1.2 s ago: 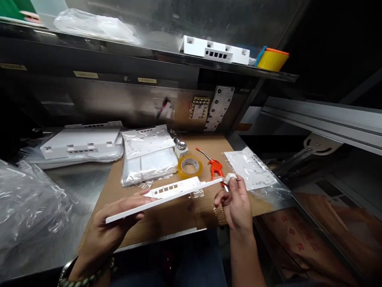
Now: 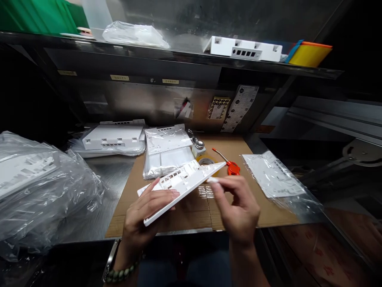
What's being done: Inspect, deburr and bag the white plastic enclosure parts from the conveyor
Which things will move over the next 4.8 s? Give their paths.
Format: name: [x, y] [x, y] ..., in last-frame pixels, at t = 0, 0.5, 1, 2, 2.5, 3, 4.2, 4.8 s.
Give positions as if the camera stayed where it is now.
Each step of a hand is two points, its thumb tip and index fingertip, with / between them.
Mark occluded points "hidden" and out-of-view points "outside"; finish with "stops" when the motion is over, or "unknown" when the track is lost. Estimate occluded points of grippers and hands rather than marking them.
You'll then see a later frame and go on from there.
white plastic enclosure cover: [179, 185] [178, 186] [176, 184] [162, 186] [159, 185] [156, 187] [166, 184] [177, 187]
small white wipe: [213, 181] [197, 185] [202, 171] [199, 145] [201, 143] [197, 156] [183, 179] [226, 157]
left hand: [166, 208]/[174, 201] [164, 209]/[175, 202] [160, 205]/[169, 199] [147, 207]/[149, 199] [143, 207]/[145, 201] [145, 208]/[149, 202] [156, 207]/[161, 201] [153, 204]/[151, 195]
right hand: [216, 184]/[216, 181] [198, 188]/[195, 186] [209, 172]/[206, 170] [200, 144]/[202, 142] [204, 142]/[202, 143] [196, 156]/[194, 155] [184, 179]/[181, 178] [230, 155]/[223, 162]

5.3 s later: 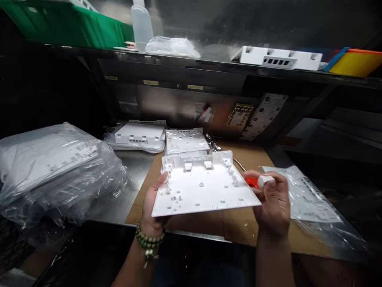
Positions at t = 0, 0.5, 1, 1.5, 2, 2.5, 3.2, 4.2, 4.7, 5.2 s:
white plastic enclosure cover: [202, 186] [187, 180] [184, 180] [182, 179] [175, 186] [174, 188] [186, 211] [196, 203] [149, 219] [225, 223]
small white wipe: [264, 182] [172, 220] [176, 219] [211, 197] [224, 194] [225, 195] [237, 171] [203, 165] [228, 173] [225, 173]
left hand: [168, 170]/[187, 167] [174, 168]/[175, 157] [171, 169]/[163, 155] [159, 171]/[166, 160] [145, 181]/[159, 174] [145, 184]/[161, 175] [156, 199]/[165, 187] [190, 189]/[178, 165] [111, 205]/[124, 183] [193, 177]/[192, 177]
right hand: [272, 182]/[266, 179] [178, 220]/[173, 215] [182, 221]/[176, 217] [215, 200]/[213, 197] [229, 197]/[226, 193] [232, 196]/[228, 193] [240, 173]/[237, 170] [211, 167]/[207, 162] [228, 174]/[224, 177] [263, 223]/[250, 218]

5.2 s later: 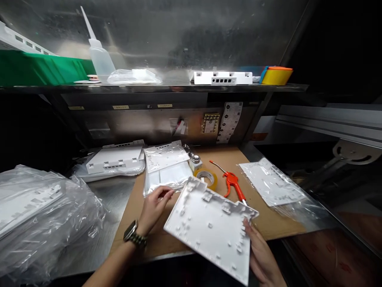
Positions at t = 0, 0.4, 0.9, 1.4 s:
white plastic enclosure cover: [212, 230] [238, 205] [227, 202] [193, 195]
left hand: [174, 192]/[174, 192] [168, 180]/[167, 181] [169, 178]/[160, 175] [166, 175]/[162, 178]
right hand: [243, 219]/[234, 217] [271, 214]/[262, 206] [252, 212]/[245, 204] [204, 208]/[204, 193]

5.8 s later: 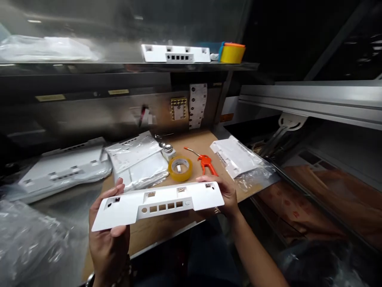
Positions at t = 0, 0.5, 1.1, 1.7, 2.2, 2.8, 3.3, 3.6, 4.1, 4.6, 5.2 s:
white plastic enclosure cover: [158, 205] [144, 213] [157, 207] [134, 211] [118, 214] [105, 217] [108, 218] [109, 214] [119, 208] [142, 216] [140, 214]
small white wipe: [179, 168] [179, 168] [179, 168] [174, 170] [166, 174] [128, 216] [119, 235] [88, 284] outside [151, 219] [188, 179]
left hand: [124, 218]/[117, 189] [106, 246]/[93, 208] [46, 251]/[97, 198] unknown
right hand: [206, 189]/[204, 179] [189, 198]/[187, 188] [195, 197]/[194, 188] [175, 168]/[179, 169] [164, 179]/[166, 171] [129, 217]/[122, 214] [120, 236]/[114, 235] [94, 283]/[85, 282] outside [185, 178]/[186, 177] [183, 180]/[184, 180]

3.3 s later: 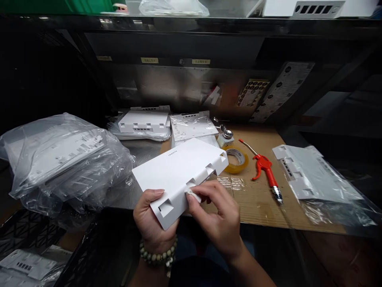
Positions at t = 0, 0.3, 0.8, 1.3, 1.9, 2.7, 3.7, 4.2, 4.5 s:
white plastic enclosure cover: [180, 175] [183, 172] [187, 171] [203, 188] [202, 185] [215, 174] [205, 171] [200, 166] [200, 166]
small white wipe: [192, 195] [171, 220] [163, 229] [218, 196] [255, 174] [281, 167] [275, 169] [184, 208] [182, 208]
left hand: [163, 186]/[155, 166] [164, 183]/[168, 166] [170, 177]/[178, 165] [137, 184]/[164, 169] [145, 178]/[169, 173] [190, 181]/[187, 177] [175, 157]/[190, 147] [179, 155]/[194, 145] [176, 156]/[193, 145]
right hand: [192, 196]/[190, 193] [175, 222]/[172, 218] [168, 237]/[164, 229] [254, 173]/[250, 172] [253, 173]/[247, 174] [288, 164]/[277, 167] [274, 170]/[276, 168] [189, 209]/[186, 205] [188, 210]/[186, 206]

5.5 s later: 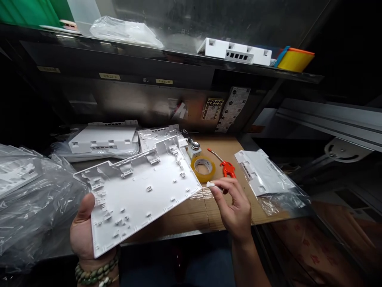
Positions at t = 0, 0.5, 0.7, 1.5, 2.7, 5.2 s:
white plastic enclosure cover: [142, 194] [145, 196] [146, 204] [166, 213] [179, 184] hidden
small white wipe: [210, 185] [202, 190] [211, 178] [208, 166] [195, 180] hidden
red air blow gun: [229, 169] [229, 169] [229, 169] [229, 169] [229, 169] [177, 272]
left hand: [88, 193]/[103, 173] [96, 196]/[112, 177] [96, 202]/[112, 181] [131, 203]/[150, 184] [182, 197]/[176, 176] unknown
right hand: [213, 189]/[211, 185] [206, 193]/[203, 189] [213, 180]/[212, 176] [212, 167]/[210, 165] [200, 185]/[201, 181] [185, 284]/[186, 280]

